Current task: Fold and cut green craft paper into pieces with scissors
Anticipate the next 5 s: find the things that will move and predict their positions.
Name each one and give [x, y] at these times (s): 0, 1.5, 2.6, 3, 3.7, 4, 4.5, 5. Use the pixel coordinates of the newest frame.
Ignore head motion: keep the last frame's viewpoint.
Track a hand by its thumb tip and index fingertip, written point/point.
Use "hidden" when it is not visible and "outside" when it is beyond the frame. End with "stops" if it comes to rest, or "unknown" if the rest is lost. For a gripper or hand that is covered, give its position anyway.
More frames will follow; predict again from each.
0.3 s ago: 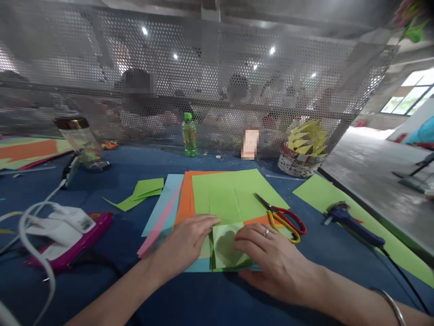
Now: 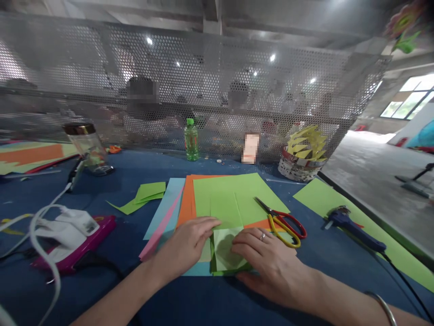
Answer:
pale green paper square: [228, 248] [227, 253] [227, 253] [218, 256] [215, 251] [215, 251] [218, 249] [223, 249]
left hand: [210, 229]/[223, 222] [205, 196]/[209, 184] [209, 197]/[212, 191] [226, 244]/[226, 221] [218, 208]/[215, 199] [221, 212]/[218, 200] [223, 239]/[224, 235] [228, 238]/[224, 238]
right hand: [242, 273]/[231, 255] [243, 199]/[242, 198] [230, 198]/[231, 193] stops

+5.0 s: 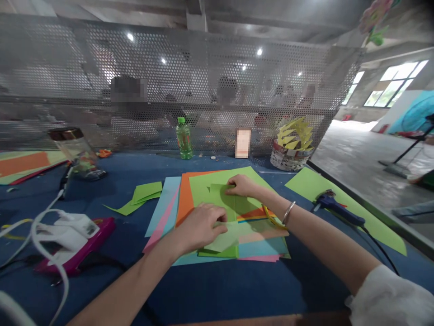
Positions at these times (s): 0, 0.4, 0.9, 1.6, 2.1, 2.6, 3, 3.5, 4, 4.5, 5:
folded bright green paper strip: [221, 203] [222, 206] [222, 209] [222, 208] [222, 209] [223, 208] [223, 208] [222, 208] [220, 205] [221, 205] [245, 178]
pale green paper square: [222, 237] [226, 238] [223, 239] [223, 238] [223, 237] [223, 237] [223, 238] [223, 239] [223, 239] [222, 239] [216, 198]
left hand: [226, 227]/[222, 227] [218, 243]/[239, 240] [216, 256]/[242, 248] [222, 304]/[239, 244] [225, 289]/[240, 240] [221, 300]/[238, 241] [220, 300]/[239, 246] unknown
right hand: [226, 193]/[228, 189] [226, 192]/[228, 189] [226, 192]/[228, 189] [226, 192]/[228, 190] [226, 193]/[228, 190] [226, 192]/[229, 190] [226, 192]/[228, 190] [224, 190]/[227, 189] [228, 216]/[231, 218] [233, 222]/[238, 222] [235, 196]/[233, 192]

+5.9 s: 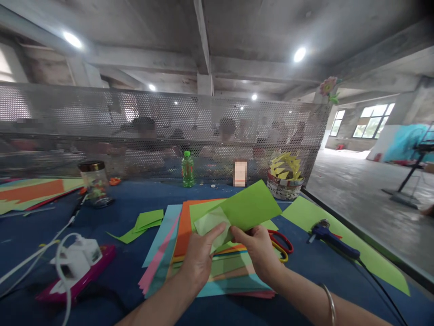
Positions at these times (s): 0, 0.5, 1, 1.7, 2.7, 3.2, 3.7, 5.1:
scissors with red and yellow handles: [278, 243] [278, 243] [278, 243] [268, 238] [280, 250] stops
folded bright green paper strip: [239, 211] [240, 212] [241, 212] [226, 205] [224, 225] [229, 224] [226, 231] [247, 243]
pale green paper square: [212, 226] [212, 227] [212, 227] [204, 222] [213, 230] [212, 231] [215, 230] [223, 232]
left hand: [228, 223]/[224, 219] [228, 223]/[223, 218] [228, 224]/[224, 219] [215, 217]/[211, 214] [228, 232]/[227, 229] [225, 229]/[225, 229] [226, 237]/[225, 236] [229, 239]/[227, 231]
right hand: [231, 229]/[231, 230] [230, 229]/[232, 231] [230, 229]/[233, 233] [273, 240]/[270, 238] [235, 233]/[213, 217] [230, 229]/[216, 217] [230, 224]/[230, 231] [230, 227]/[234, 228]

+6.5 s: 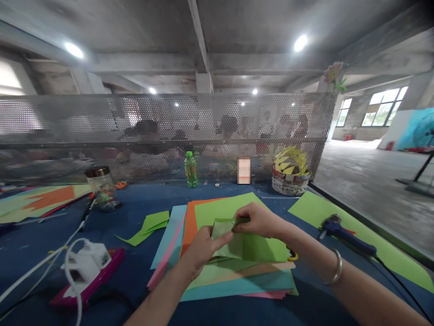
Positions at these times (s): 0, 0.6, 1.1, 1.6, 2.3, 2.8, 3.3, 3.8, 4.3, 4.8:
scissors with red and yellow handles: [292, 254] [292, 254] [292, 254] [273, 237] [254, 248] [235, 239] [231, 239] [232, 238] stops
folded bright green paper strip: [251, 244] [231, 230] [241, 230] [219, 198] [213, 196] [208, 193] [217, 196] stops
pale green paper square: [227, 238] [220, 230] [220, 231] [197, 219] [195, 220] [192, 218] [198, 222] stops
left hand: [236, 234]/[236, 226] [232, 235]/[232, 234] [233, 236]/[229, 227] [211, 213]/[205, 210] [206, 213]/[203, 210] [202, 209]/[200, 207] [208, 213]/[206, 209] [210, 214]/[208, 209] stops
right hand: [236, 231]/[236, 231] [236, 227]/[228, 228] [237, 214]/[234, 209] [278, 237]/[279, 237] [254, 251]/[249, 240] [223, 239]/[230, 240] [219, 240]/[228, 242] [221, 239]/[230, 243] stops

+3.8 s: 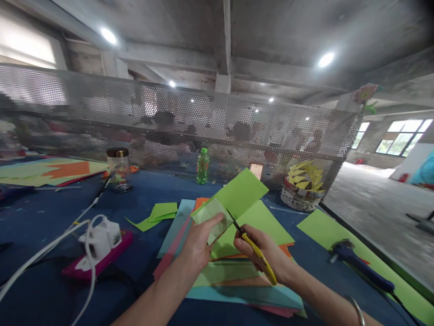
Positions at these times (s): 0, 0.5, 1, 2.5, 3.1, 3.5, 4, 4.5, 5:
folded bright green paper strip: [234, 198] [235, 198] [236, 198] [237, 207] [224, 213] [225, 213] [226, 213] [226, 212] [225, 216]
pale green paper square: [212, 220] [212, 220] [213, 220] [217, 225] [218, 228] [219, 229] [220, 231] [221, 232] [223, 234]
left hand: [225, 215]/[221, 208] [224, 214]/[220, 208] [226, 214]/[223, 209] [231, 219]/[227, 215] [233, 223]/[230, 220] [233, 224]/[231, 221] [236, 228]/[234, 224] [236, 228]/[234, 225] [238, 234]/[237, 232]
right hand: [235, 241]/[242, 247] [235, 241]/[244, 249] [236, 244]/[244, 249] [235, 244]/[246, 251] [234, 245]/[248, 250] stops

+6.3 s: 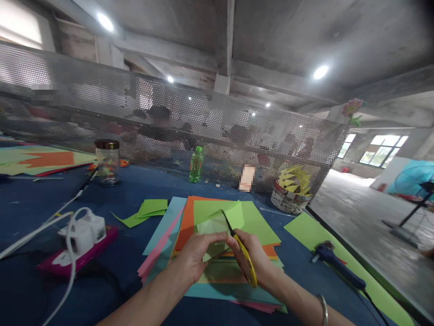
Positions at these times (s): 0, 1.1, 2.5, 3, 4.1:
scissors with red and yellow handles: [241, 245] [250, 242] [249, 247] [247, 250] [246, 250]
folded bright green paper strip: [216, 218] [225, 244] [212, 232] [212, 232] [210, 237]
pale green paper square: [213, 235] [222, 251] [207, 242] [207, 242] [205, 246]
left hand: [228, 235]/[226, 234] [234, 255]/[235, 243] [218, 230]/[217, 227] [219, 229]/[218, 229] [218, 232]/[217, 231]
right hand: [224, 239]/[236, 250] [232, 241]/[239, 249] [233, 252]/[237, 249] [232, 259]/[240, 254] [233, 257]/[247, 264]

